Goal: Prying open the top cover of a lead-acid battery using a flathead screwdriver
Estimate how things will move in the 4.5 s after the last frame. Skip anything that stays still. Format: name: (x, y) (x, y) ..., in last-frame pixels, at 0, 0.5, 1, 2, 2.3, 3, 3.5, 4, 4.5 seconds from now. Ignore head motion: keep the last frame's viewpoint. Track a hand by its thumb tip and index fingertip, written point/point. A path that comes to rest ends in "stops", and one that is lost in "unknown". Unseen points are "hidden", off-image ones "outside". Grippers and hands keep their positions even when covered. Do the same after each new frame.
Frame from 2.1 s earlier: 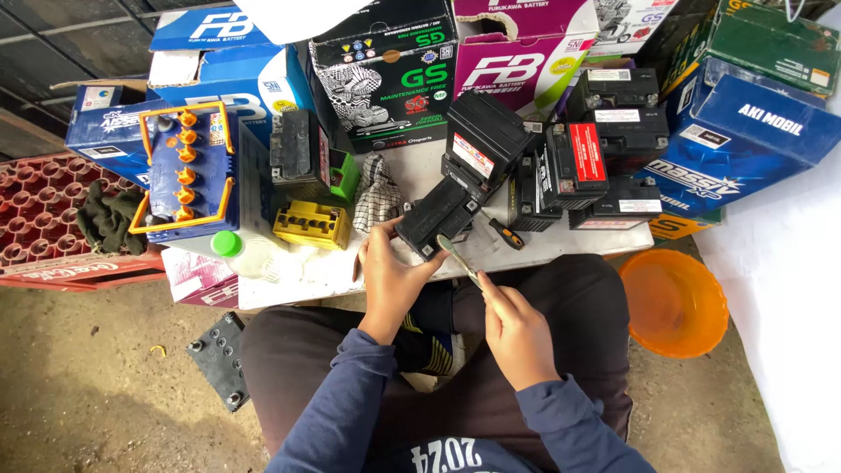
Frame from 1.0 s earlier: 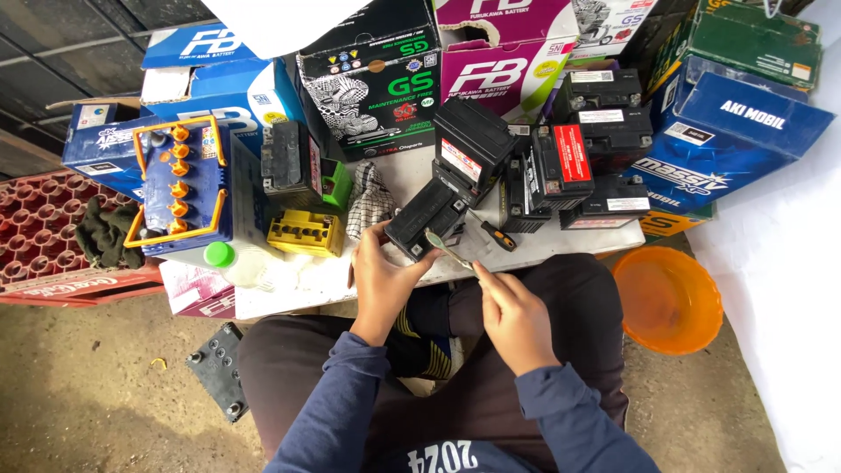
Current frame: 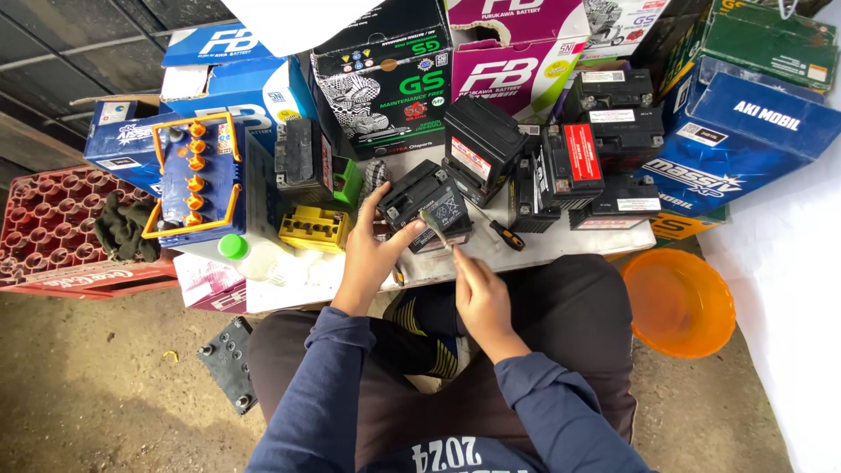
small black battery: (424, 205) (420, 203) (421, 205) (431, 219) (431, 216) (446, 214) (435, 218) stops
old toothbrush: (439, 235) (447, 214) (460, 215) (473, 236) (471, 234) (468, 234) (479, 244) (477, 248) (477, 258)
left hand: (424, 226)/(386, 185) (422, 224)/(384, 184) (424, 229)/(387, 184) (427, 252)/(405, 189) (425, 253)/(411, 185) (460, 253)/(430, 188) (448, 254)/(419, 194) (442, 251)/(415, 192) (449, 257)/(421, 195)
right hand: (454, 264)/(449, 245) (461, 246)/(458, 224) (471, 244)/(468, 224) (478, 263)/(474, 249) (476, 275)/(471, 260) (480, 277)/(475, 251) (492, 285)/(487, 257) (488, 297)/(485, 267) (488, 299)/(483, 273)

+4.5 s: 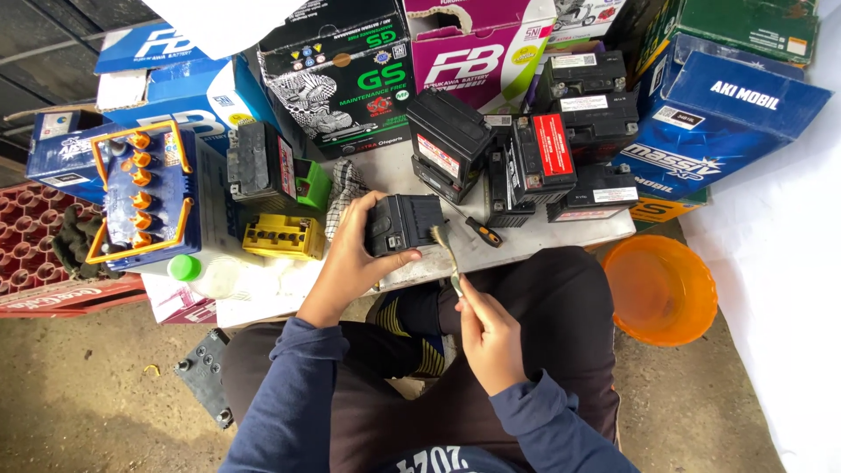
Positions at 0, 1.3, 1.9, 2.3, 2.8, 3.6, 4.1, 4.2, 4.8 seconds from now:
old toothbrush: (451, 260) (428, 260) (431, 252) (453, 239) (449, 228) (456, 255) (443, 225) (450, 232) (444, 228)
right hand: (465, 302)/(458, 276) (455, 311)/(445, 277) (454, 298)/(445, 265) (464, 287)/(456, 258) (463, 272)/(457, 243) (471, 305)/(466, 276) (463, 268)/(454, 237) (470, 279)/(460, 249) (463, 273)/(454, 242)

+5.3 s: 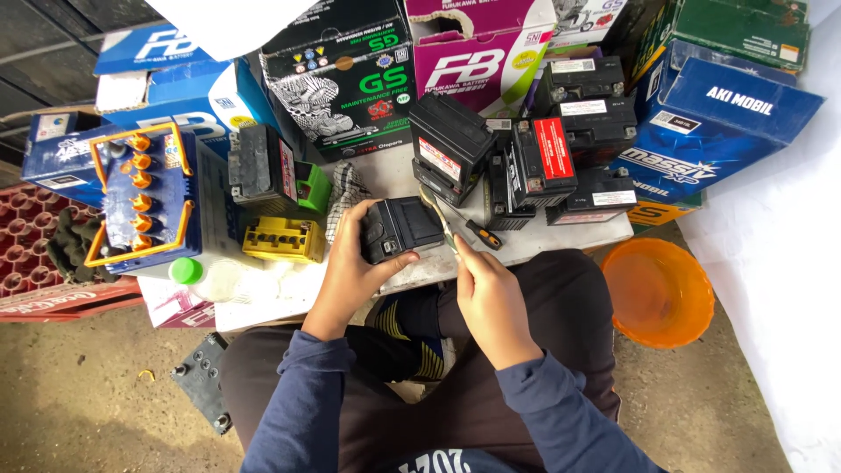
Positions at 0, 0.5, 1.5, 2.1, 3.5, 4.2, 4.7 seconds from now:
old toothbrush: (443, 221) (447, 243) (447, 240) (442, 237) (441, 222) (420, 233) (420, 232)
right hand: (462, 262)/(454, 233) (468, 286)/(460, 256) (466, 293)/(460, 260) (459, 282)/(452, 251) (460, 261)/(452, 230) (442, 285)/(430, 251) (440, 281)/(429, 249)

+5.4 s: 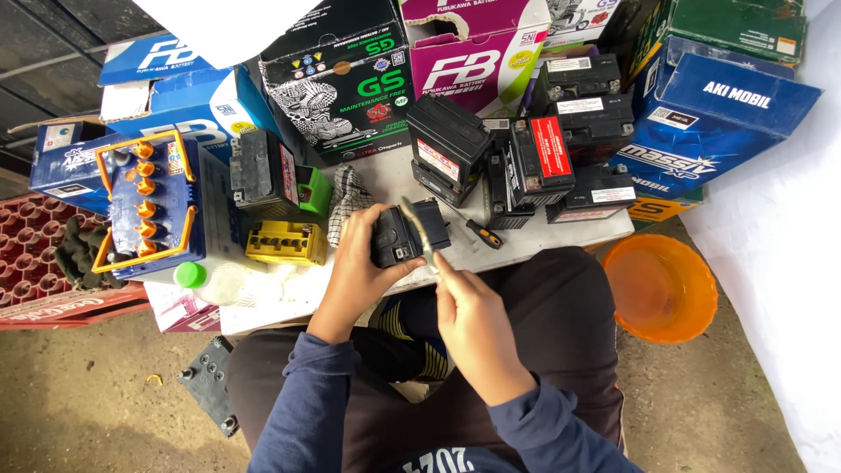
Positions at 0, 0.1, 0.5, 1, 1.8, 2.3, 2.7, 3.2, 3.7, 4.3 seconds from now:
old toothbrush: (422, 234) (421, 234) (452, 230) (460, 231) (447, 259) (450, 258) (435, 258) (439, 256) (442, 261) (444, 246)
left hand: (426, 268)/(389, 205) (426, 268)/(389, 205) (429, 269)/(393, 206) (431, 270)/(399, 206) (418, 265)/(383, 208) (413, 263)/(375, 207) stops
right hand: (441, 284)/(429, 251) (443, 282)/(430, 250) (470, 274)/(459, 248) (474, 274)/(467, 246) (466, 311)/(459, 279) (467, 304)/(464, 275) (452, 306)/(447, 272) (457, 303)/(452, 272) (460, 300)/(452, 275) (464, 289)/(454, 261)

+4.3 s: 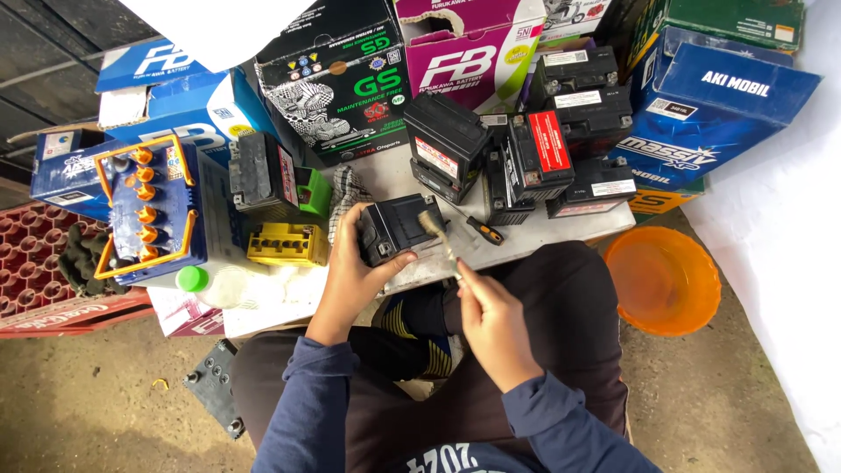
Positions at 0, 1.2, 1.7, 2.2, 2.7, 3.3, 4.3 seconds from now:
old toothbrush: (444, 243) (446, 229) stops
right hand: (465, 285)/(454, 258) (466, 274)/(458, 244) (470, 271)/(464, 242) (467, 273)/(459, 243) (468, 274)/(460, 246) (461, 279)/(453, 248) (469, 272)/(457, 243)

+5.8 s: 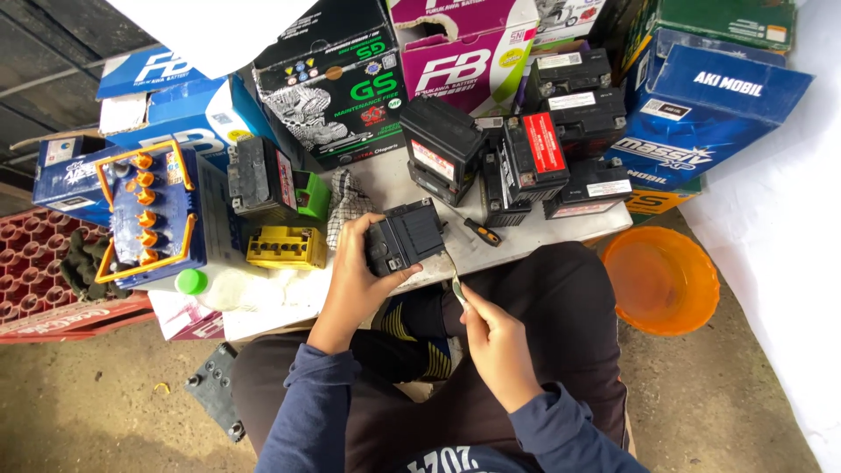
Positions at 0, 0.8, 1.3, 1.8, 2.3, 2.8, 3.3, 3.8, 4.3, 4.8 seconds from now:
old toothbrush: (452, 271) (431, 260) (424, 266) (404, 246) (417, 265) (409, 258) (408, 235) (420, 253) (416, 250) (410, 228)
left hand: (415, 271)/(381, 217) (415, 269)/(373, 216) (411, 269)/(369, 217) (407, 267)/(368, 214) (411, 262)/(367, 208) (410, 268)/(377, 212) (417, 264)/(379, 207) (420, 262)/(379, 206) (421, 263)/(373, 203) (422, 261)/(374, 202)
right hand: (466, 315)/(462, 288) (452, 308)/(446, 278) (446, 313)/(438, 284) (431, 298)/(423, 265) (443, 316)/(434, 280) (439, 316)/(430, 277) (436, 288)/(428, 254) (451, 306)/(443, 273) (443, 299)/(430, 267) (439, 271)/(423, 242)

